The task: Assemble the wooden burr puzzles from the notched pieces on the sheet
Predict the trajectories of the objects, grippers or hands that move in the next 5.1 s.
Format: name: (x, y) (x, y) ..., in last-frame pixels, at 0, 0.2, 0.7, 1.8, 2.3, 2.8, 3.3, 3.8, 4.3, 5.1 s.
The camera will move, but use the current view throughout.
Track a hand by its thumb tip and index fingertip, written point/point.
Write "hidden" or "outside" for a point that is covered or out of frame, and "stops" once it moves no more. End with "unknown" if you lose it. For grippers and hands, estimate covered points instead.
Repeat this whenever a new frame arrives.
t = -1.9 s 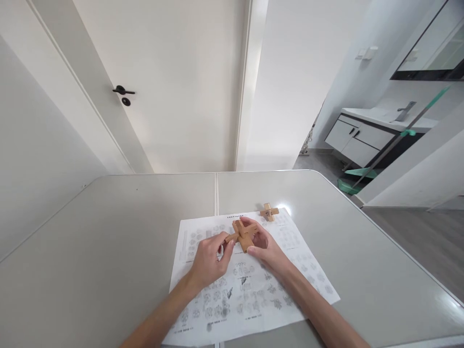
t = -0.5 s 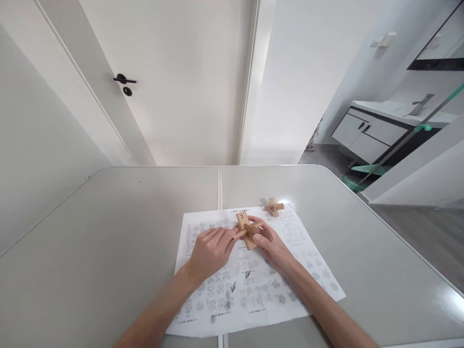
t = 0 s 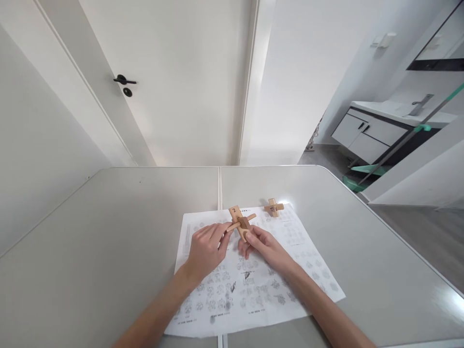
dark wooden slat with closed slot: (243, 223) (244, 222) (239, 219) (243, 221) (241, 226) (238, 238) (237, 230) (240, 222) (246, 220) (234, 240)
dark wooden slat with narrow notch: (241, 222) (242, 223) (237, 218) (242, 222) (240, 228) (235, 234) (236, 229) (236, 230) (209, 214) (200, 222)
dark wooden slat with wide notch: (241, 223) (241, 224) (239, 221) (241, 221) (241, 226) (240, 236) (241, 231) (244, 225) (247, 220) (234, 238)
left hand: (229, 232)/(233, 230) (231, 233)/(233, 235) (230, 224)/(230, 238) (233, 225)/(235, 238) (243, 240)/(243, 242) (246, 258)/(242, 217) (242, 245)/(240, 226) (244, 238)/(247, 235) (214, 214)/(213, 215) (245, 261)/(242, 220)
right hand: (247, 234)/(242, 241) (249, 232)/(251, 250) (257, 223)/(258, 242) (248, 235)/(251, 248) (254, 228)/(258, 243) (249, 235)/(249, 245) (251, 231)/(258, 241) (253, 225)/(259, 238) (257, 221)/(264, 236) (247, 235)/(257, 249)

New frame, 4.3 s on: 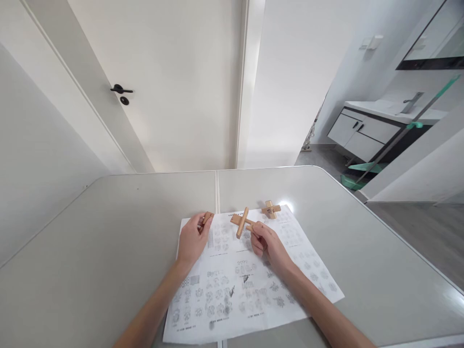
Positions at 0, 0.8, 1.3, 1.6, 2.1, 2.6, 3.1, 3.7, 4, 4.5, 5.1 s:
dark wooden slat with closed slot: (242, 223) (230, 245) (185, 228) (184, 231) (187, 228) (180, 235) (176, 236) (176, 239) (177, 238) (177, 234) (177, 234)
dark wooden slat with narrow notch: (206, 218) (198, 228) (198, 228) (198, 228) (198, 228) (190, 230) (184, 234) (186, 234) stops
dark wooden slat with wide notch: (244, 223) (232, 242) (238, 235) (213, 237) (203, 242) (202, 241) (198, 237) (196, 232) stops
light wooden notched block: (270, 209) (270, 209) (270, 209) (270, 209) (270, 209) (270, 209) (270, 209) (270, 209) (270, 209) (269, 208) (255, 215)
light wooden notched block: (272, 210) (272, 210) (272, 210) (272, 210) (272, 210) (272, 210) (272, 210) (272, 210) (272, 210) (270, 209) (256, 216)
light wooden notched block: (270, 208) (270, 208) (270, 208) (270, 208) (270, 208) (270, 208) (270, 208) (270, 208) (270, 208) (269, 207) (254, 214)
left hand: (211, 218)/(211, 219) (242, 265)/(239, 223) (192, 244)/(189, 207) (189, 247)/(193, 217) (189, 251)/(201, 220) (188, 258)/(198, 219) (188, 256)/(187, 219) (177, 252)/(175, 224) (179, 252)/(177, 224) (175, 228)/(173, 216) (253, 230)/(246, 212)
right hand: (253, 224)/(262, 239) (243, 239)/(254, 252) (250, 233)/(262, 249) (219, 235)/(232, 243) (211, 236)/(215, 236) (202, 231)/(202, 226) (195, 256)/(192, 226) (203, 249)/(193, 229) (233, 238)/(221, 232) (277, 206)/(277, 203) (266, 213)/(262, 215)

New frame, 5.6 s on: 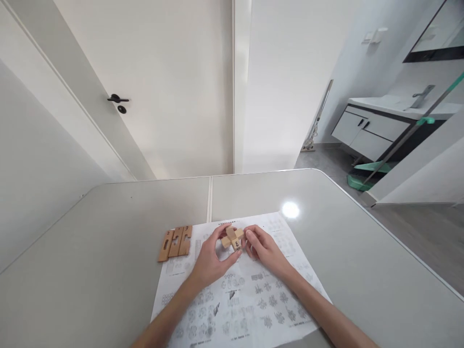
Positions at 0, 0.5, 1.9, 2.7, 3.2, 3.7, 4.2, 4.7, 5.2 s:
light wooden notched block: (233, 238) (236, 245) (235, 260) (240, 250) (238, 248) (228, 238) (223, 238) (232, 252) (226, 239)
light wooden notched block: (233, 238) (236, 247) (234, 261) (239, 251) (238, 251) (239, 257) (233, 260) (233, 267) (233, 267)
light wooden notched block: (233, 236) (235, 243) (235, 256) (239, 249) (239, 248) (228, 237) (225, 237) (238, 249) (251, 238)
left hand: (239, 250)/(233, 226) (241, 268)/(235, 229) (240, 283)/(243, 247) (248, 268)/(241, 238) (246, 265)/(240, 239) (235, 249)/(234, 231) (214, 233)/(231, 233) (239, 255)/(248, 248) (232, 251)/(227, 226)
right hand: (248, 231)/(244, 240) (238, 256)/(241, 262) (239, 276)/(245, 285) (243, 257)/(238, 254) (242, 257)/(239, 256) (233, 261)/(236, 236) (236, 264)/(233, 252) (234, 268)/(232, 242) (241, 250)/(248, 231)

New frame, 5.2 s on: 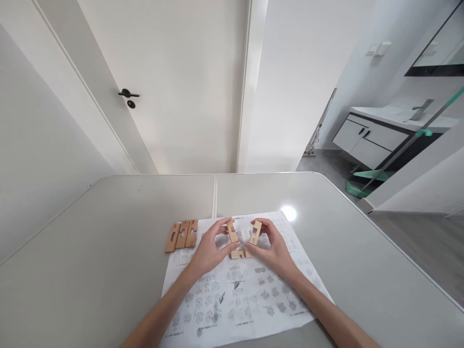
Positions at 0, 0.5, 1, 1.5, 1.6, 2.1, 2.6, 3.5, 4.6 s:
light wooden notched block: (232, 232) (236, 246) (236, 248) (237, 249) (236, 249) (236, 250) (231, 251) (205, 235) (195, 235)
light wooden notched block: (240, 254) (247, 263) (243, 249) (244, 249) (243, 249) (242, 249) (238, 249) (211, 234) (202, 234)
light wooden notched block: (256, 232) (252, 249) (257, 239) (253, 245) (252, 247) (249, 248) (244, 248) (217, 233) (208, 233)
left hand: (238, 242)/(233, 219) (244, 263)/(244, 234) (248, 274)/(245, 235) (248, 267)/(245, 235) (248, 267)/(246, 235) (248, 266)/(248, 236) (249, 268)/(245, 235) (218, 243)/(215, 223) (185, 233)/(185, 217)
right hand: (247, 242)/(254, 225) (248, 264)/(245, 245) (253, 253)/(251, 232) (252, 262)/(249, 239) (253, 262)/(248, 238) (251, 264)/(245, 239) (249, 262)/(241, 237) (248, 255)/(242, 238) (247, 252)/(242, 242)

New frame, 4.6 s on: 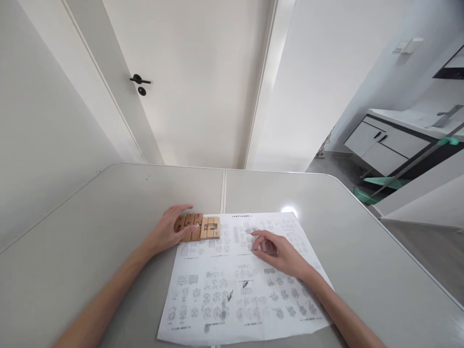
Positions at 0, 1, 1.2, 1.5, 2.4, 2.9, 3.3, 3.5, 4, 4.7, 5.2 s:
dark wooden slat with closed slot: (180, 226) (176, 229) (176, 230) (176, 229) (177, 231) (175, 230) (175, 228) (175, 228) (170, 233) (199, 266) (249, 253)
dark wooden slat with narrow notch: (188, 227) (186, 228) (186, 228) (186, 228) (186, 230) (185, 228) (184, 229) (184, 228) (178, 233) (209, 267) (257, 253)
dark wooden slat with wide notch: (196, 227) (196, 228) (196, 228) (196, 228) (197, 228) (195, 228) (194, 226) (194, 226) (189, 230) (220, 268) (264, 255)
left hand: (194, 225)/(193, 209) (176, 215)/(183, 210) (176, 215)/(183, 210) (175, 215)/(183, 210) (196, 242)/(195, 216) (195, 241)/(194, 217) (194, 239)/(192, 217) (194, 239)/(192, 217) (187, 243)/(187, 220) (215, 292)/(223, 247) (266, 280)/(271, 237)
right hand: (257, 251)/(251, 239) (257, 247)/(253, 241) (257, 246)/(253, 241) (257, 246)/(253, 242) (257, 245)/(253, 243) (257, 245)/(253, 243) (258, 244)/(253, 242) (258, 243)/(253, 242) (258, 243)/(253, 241) (258, 241)/(253, 239) (270, 228)/(266, 230)

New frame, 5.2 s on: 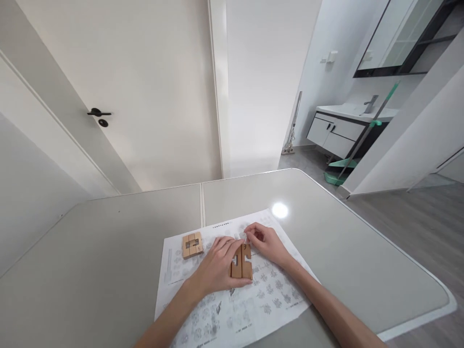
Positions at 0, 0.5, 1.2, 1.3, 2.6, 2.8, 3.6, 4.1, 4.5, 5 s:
dark wooden slat with closed slot: (228, 263) (226, 261) (224, 258) (226, 258) (212, 241) (219, 236) (231, 240) (223, 234) (226, 237) (231, 236)
dark wooden slat with wide notch: (246, 261) (248, 261) (250, 247) (251, 247) (256, 246) (256, 233) (241, 245) (235, 241) (237, 242) (233, 240)
left hand: (252, 286)/(249, 241) (240, 285)/(237, 244) (228, 265)/(233, 248) (227, 262)/(231, 249) (214, 242)/(213, 247) (218, 235)/(220, 245) (233, 249)/(234, 226) (226, 243)/(226, 222) (232, 247)/(230, 224) (231, 246)/(234, 227)
right hand: (248, 233)/(245, 236) (246, 249)/(249, 243) (250, 239)/(249, 235) (251, 242)/(247, 233) (252, 251)/(260, 248) (252, 234)/(257, 239) (240, 244)/(246, 256) (242, 243)/(241, 255) stops

